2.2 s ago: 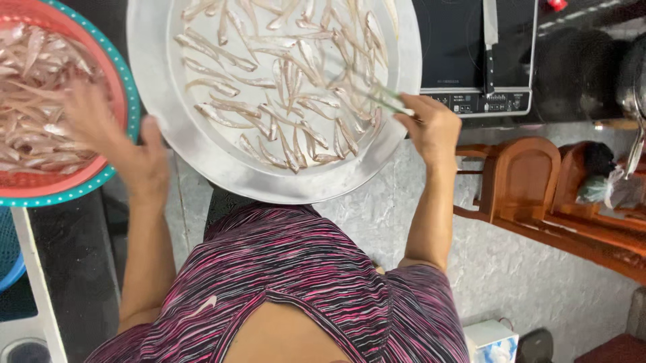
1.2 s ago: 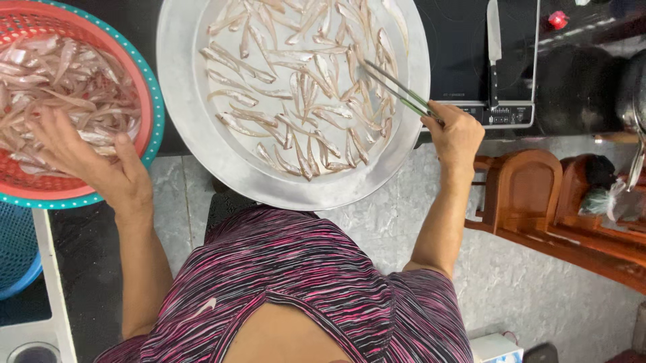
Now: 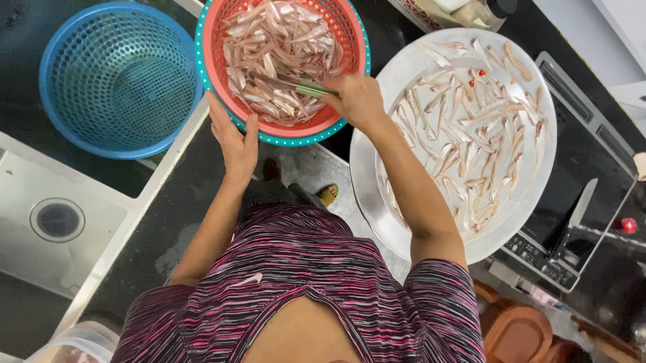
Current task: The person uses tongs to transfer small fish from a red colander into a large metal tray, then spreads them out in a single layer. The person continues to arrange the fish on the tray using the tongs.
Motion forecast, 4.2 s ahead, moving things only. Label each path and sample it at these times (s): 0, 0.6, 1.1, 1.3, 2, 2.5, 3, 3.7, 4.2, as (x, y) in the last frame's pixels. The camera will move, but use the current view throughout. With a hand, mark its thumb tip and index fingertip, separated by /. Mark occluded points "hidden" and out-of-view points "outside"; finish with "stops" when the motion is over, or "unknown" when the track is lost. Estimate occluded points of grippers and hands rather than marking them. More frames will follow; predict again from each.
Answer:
metal tongs with green grips: (298, 86) (346, 77) (507, 139) (506, 163) (487, 170) (486, 156) (488, 133) (482, 130) (504, 165)
clump of small fish: hidden (303, 34) (466, 97) (532, 123) (498, 144) (479, 145) stops
left hand: (256, 116)/(209, 93) (243, 116)/(197, 97) (295, 115)/(262, 82) (359, 150)/(335, 108) (431, 194)/(442, 156) (425, 199)/(429, 167) (426, 198)/(428, 168) (423, 193)/(426, 166) (422, 172)/(422, 148)
right hand: (322, 99)/(326, 90) (374, 105)/(374, 93) (520, 184)/(529, 173) (516, 202)/(526, 191) (490, 204)/(509, 195) (493, 190)/(508, 178) (493, 166)/(509, 154) (503, 168)/(501, 159) (512, 202)/(526, 192)

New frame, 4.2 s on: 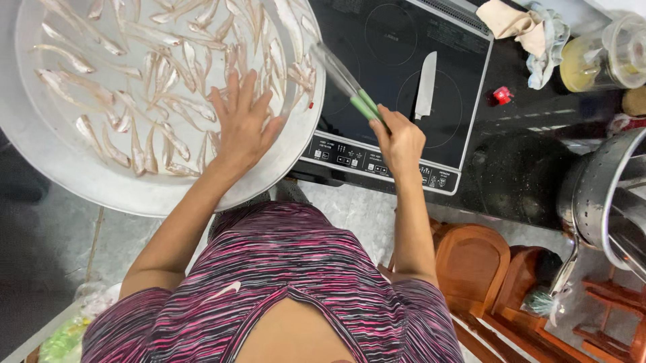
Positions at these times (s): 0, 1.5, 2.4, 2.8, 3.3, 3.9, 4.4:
metal tongs with green grips: (350, 88) (339, 99) (338, 101) (333, 89) (333, 112) (338, 117) (336, 118)
left hand: (280, 122)/(269, 96) (264, 130)/(255, 107) (264, 134)/(252, 111) (262, 136)/(252, 112) (244, 134)/(229, 109) stops
right hand: (369, 121)/(378, 107) (364, 126)/(373, 109) (365, 135)/(374, 118) (356, 114)/(361, 92) (359, 140)/(360, 127) (363, 147)/(371, 134) (361, 148)/(368, 131)

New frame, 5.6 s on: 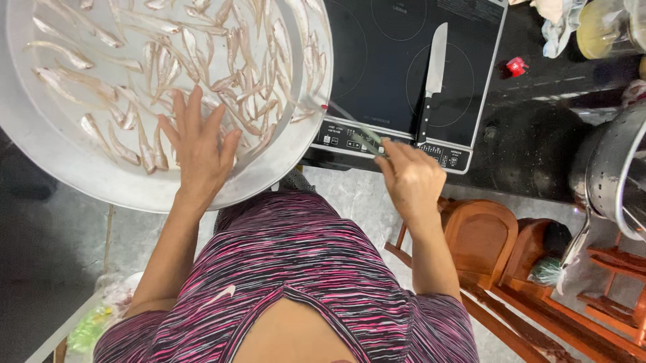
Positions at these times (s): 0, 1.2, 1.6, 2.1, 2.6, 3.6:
metal tongs with green grips: (358, 130) (315, 114) (325, 132) (336, 127) (337, 139) (354, 187)
left hand: (238, 134)/(223, 110) (86, 188)/(51, 178) (117, 167)/(92, 142) (135, 159)/(116, 133) (135, 154)/(116, 128) (164, 142)/(152, 115)
right hand: (379, 153)/(388, 140) (344, 150)/(349, 129) (338, 166)/(349, 153) (345, 160)/(355, 149) (346, 172)/(356, 160) (353, 218)/(366, 210)

